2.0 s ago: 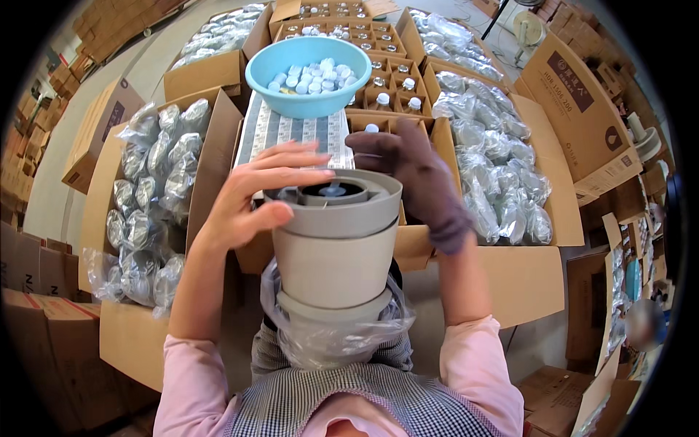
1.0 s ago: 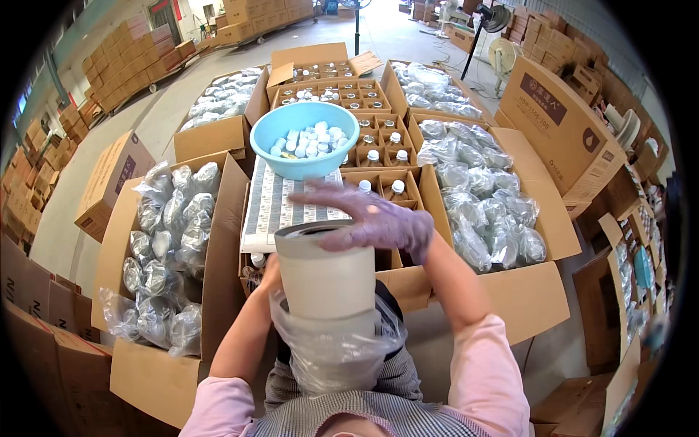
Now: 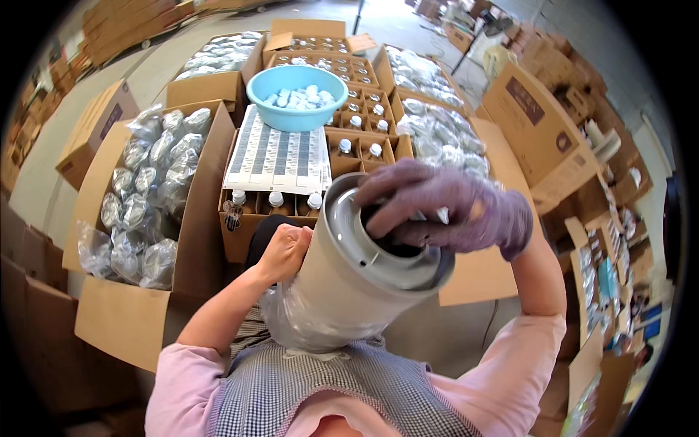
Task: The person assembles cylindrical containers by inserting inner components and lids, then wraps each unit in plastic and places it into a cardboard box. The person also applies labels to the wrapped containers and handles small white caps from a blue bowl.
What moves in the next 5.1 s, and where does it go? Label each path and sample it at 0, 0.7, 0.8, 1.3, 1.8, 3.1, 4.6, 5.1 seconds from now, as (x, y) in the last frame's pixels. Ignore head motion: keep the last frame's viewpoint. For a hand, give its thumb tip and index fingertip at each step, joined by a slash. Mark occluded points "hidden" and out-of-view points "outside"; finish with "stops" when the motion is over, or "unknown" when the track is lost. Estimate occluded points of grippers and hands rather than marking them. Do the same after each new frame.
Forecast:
beige thermos flask: (352, 273) (344, 276) (332, 270) (336, 248) (295, 242) (110, 206) (163, 222) (163, 222)
clear plastic bag: (306, 324) (301, 326) (290, 326) (312, 300) (295, 232) (105, 205) (160, 217) (160, 217)
left hand: (312, 226)/(315, 250) (315, 224)/(327, 244) (296, 222)/(310, 246) (285, 249)/(293, 229) (263, 104)/(275, 96) (124, 212)/(122, 211) (145, 228)/(149, 226) (158, 237)/(161, 237)
right hand: (406, 248)/(380, 231) (394, 254)/(389, 208) (375, 243)/(369, 203) (384, 198)/(363, 178) (327, 215)/(325, 159) (215, 238)/(207, 219) (231, 237)/(225, 227) (224, 238)/(220, 227)

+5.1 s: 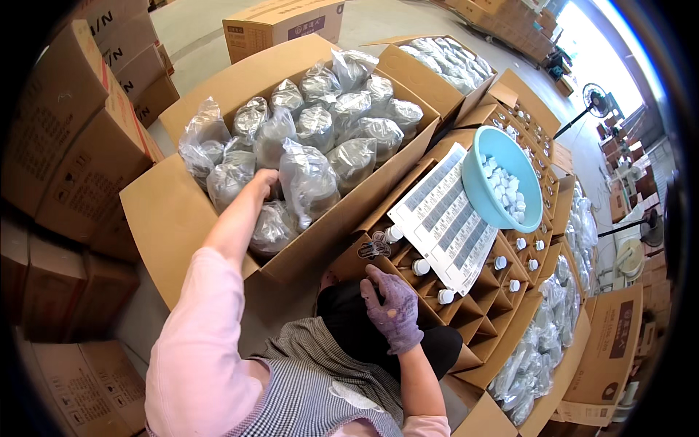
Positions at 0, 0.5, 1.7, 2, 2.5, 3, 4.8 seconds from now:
beige thermos flask: hidden (246, 107) (430, 345) (427, 338) (455, 360) (459, 346) (445, 363)
clear plastic bag: hidden (235, 96) (421, 351) (383, 375) (405, 402) (411, 357) (407, 400)
round grey screw-on lid: hidden hidden (493, 287) (485, 283) (512, 311) (507, 304) (501, 308)
dark oval brand sticker: hidden hidden (462, 319) (449, 321) (476, 345) outside hidden
left hand: (286, 175)/(288, 176) (205, 153)/(208, 138) (347, 374)/(363, 366) (326, 375)/(337, 372) (466, 344)/(463, 325) (472, 414)/(473, 415) (457, 352)/(474, 347)
right hand: (367, 283)/(372, 269) (401, 259)/(399, 244) (414, 382)/(450, 366) (372, 412)/(388, 409) (490, 393)/(511, 381) (517, 324)/(513, 312) (520, 324)/(512, 326)

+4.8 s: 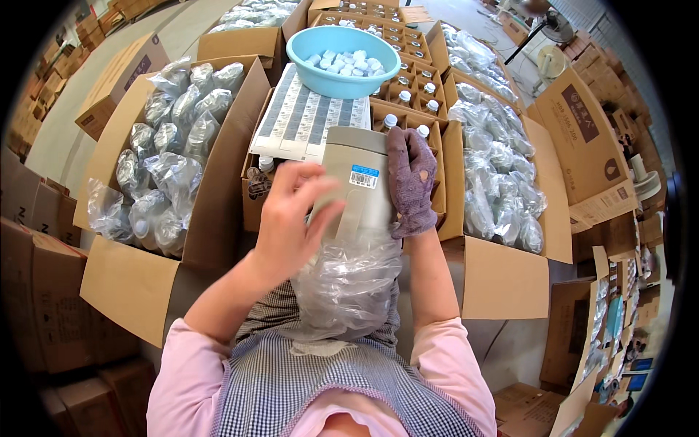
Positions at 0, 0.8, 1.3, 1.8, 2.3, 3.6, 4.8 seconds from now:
beige thermos flask: (352, 224) (351, 224) (354, 224) (353, 230) (352, 230) (359, 219) (350, 206)
round grey screw-on lid: (358, 139) (359, 138) (362, 141) (359, 141) (359, 141) (372, 140) (360, 129)
blue and white barcode sticker: (364, 177) (361, 178) (364, 180) (365, 176) hidden (254, 177) hidden
left hand: (331, 202)/(335, 183) (344, 183)/(345, 168) (351, 190)/(349, 180) (361, 194)/(354, 174) (360, 185)/(354, 174) (269, 186)/(266, 184) (319, 120)/(336, 136)
right hand: (392, 137)/(390, 146) (386, 148)/(384, 136) (389, 145)/(385, 144) (378, 144)/(375, 141) (379, 145)/(377, 144) (400, 149)/(403, 148) (411, 120)/(385, 120)

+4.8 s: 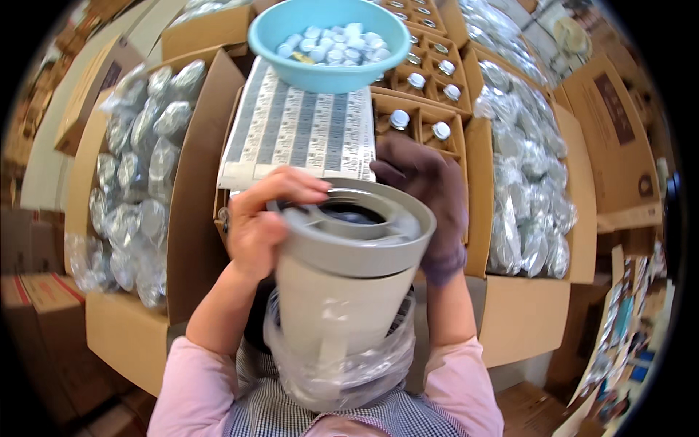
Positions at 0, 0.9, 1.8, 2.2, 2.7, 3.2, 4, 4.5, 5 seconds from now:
beige thermos flask: (344, 295) (328, 287) stops
round grey screw-on lid: (352, 221) (342, 198) stops
grey and white barcode label: hidden (335, 149) (337, 133) (350, 130) (351, 136) (354, 132) (355, 136) (346, 143) (337, 153)
left hand: (272, 220)/(318, 200) (316, 160)/(316, 134) (323, 147)/(320, 127) (342, 140)/(346, 127) (343, 137)/(345, 133) (348, 141)/(353, 132) (347, 137)/(350, 132) (337, 141)/(337, 138) (324, 181)/(322, 131)
right hand: (440, 160)/(397, 153) (331, 165)/(337, 134) (338, 150)/(335, 114) (344, 145)/(349, 114) (347, 156)/(349, 124) (346, 149)/(355, 122) (348, 149)/(353, 125) (349, 154)/(360, 139) (338, 148)/(346, 149)

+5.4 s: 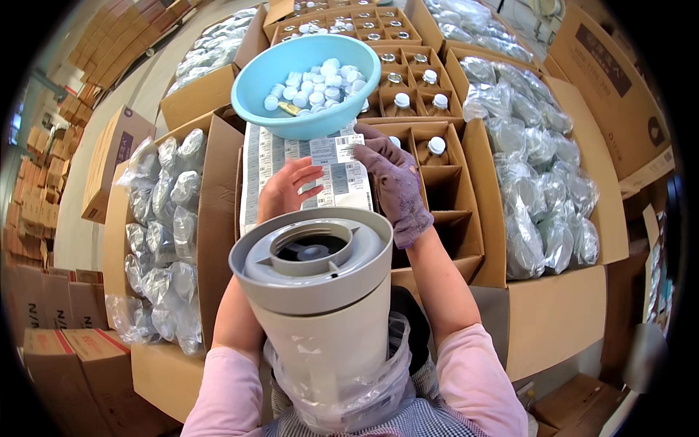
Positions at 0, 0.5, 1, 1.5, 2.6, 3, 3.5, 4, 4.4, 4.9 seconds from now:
beige thermos flask: (325, 326) (325, 326) (342, 363) (347, 358) (348, 349) (346, 350) (361, 343) (350, 352) (339, 354) (336, 356)
clear plastic bag: (344, 395) (344, 395) (351, 395) (355, 390) (357, 386) (356, 386) (369, 373) (341, 411) (352, 422) (336, 415)
round grey screw-on lid: (311, 253) (311, 253) (322, 276) (325, 276) (321, 274) (322, 280) (337, 276) (289, 387) (314, 286) (318, 282)
grey and white barcode label: (336, 149) (202, 164) (326, 345) (338, 341) (335, 335) (340, 326) (344, 320) hidden hidden hidden
left hand: (283, 157)/(310, 158) (188, 178)/(194, 187) (301, 345)/(298, 353) (318, 340)/(311, 348) (319, 334)/(306, 347) (303, 319)/(258, 279) (357, 391)/(314, 363) (350, 283)/(354, 255) (218, 281)/(265, 280) (224, 393)/(200, 248)
right hand: (357, 154)/(352, 152) (396, 127)/(375, 104) (361, 300)/(325, 265) (358, 353)/(326, 266) (359, 342)/(322, 267) (364, 347)/(326, 274) (354, 343)/(348, 266) (369, 413)/(354, 400) (404, 251)/(358, 206) (476, 223)/(399, 153)

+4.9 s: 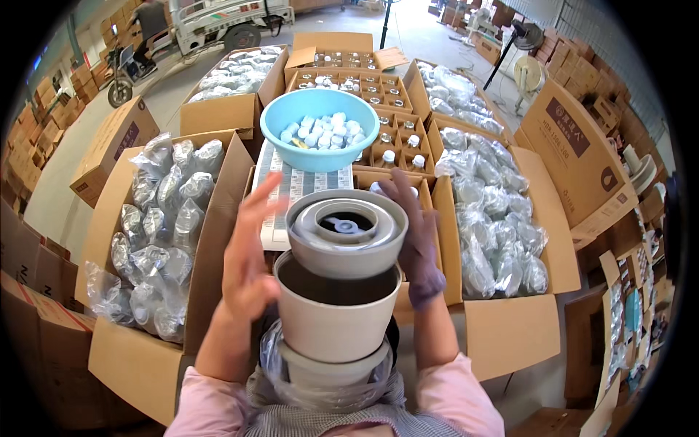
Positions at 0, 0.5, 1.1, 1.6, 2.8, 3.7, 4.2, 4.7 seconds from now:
beige thermos flask: (336, 322) (336, 322) (336, 322) (336, 322) (344, 311) (335, 316) stops
clear plastic bag: (330, 385) (330, 385) (330, 385) (330, 385) (333, 368) (327, 375) stops
round grey screw-on lid: (346, 229) (321, 191) (328, 210) (302, 206) (293, 205) (298, 209) (316, 158) (312, 137)
silvery glass flask liner: (408, 199) (408, 199) (408, 199) (408, 199) (361, 193) (332, 267) (338, 259) (338, 259)
left hand: (279, 285)/(282, 190) (303, 213)/(308, 194) (330, 251)/(324, 210) (296, 237)/(301, 208) (307, 200)/(332, 192) (307, 237)/(303, 217) (292, 175)/(296, 166) (331, 198)/(317, 162)
right hand: (435, 205)/(392, 176) (332, 211)/(350, 171) (336, 214)/(342, 195) (375, 224)/(378, 209) (397, 166)/(398, 122) (357, 286)/(337, 247) (328, 192)/(332, 126) (319, 170)/(336, 96)

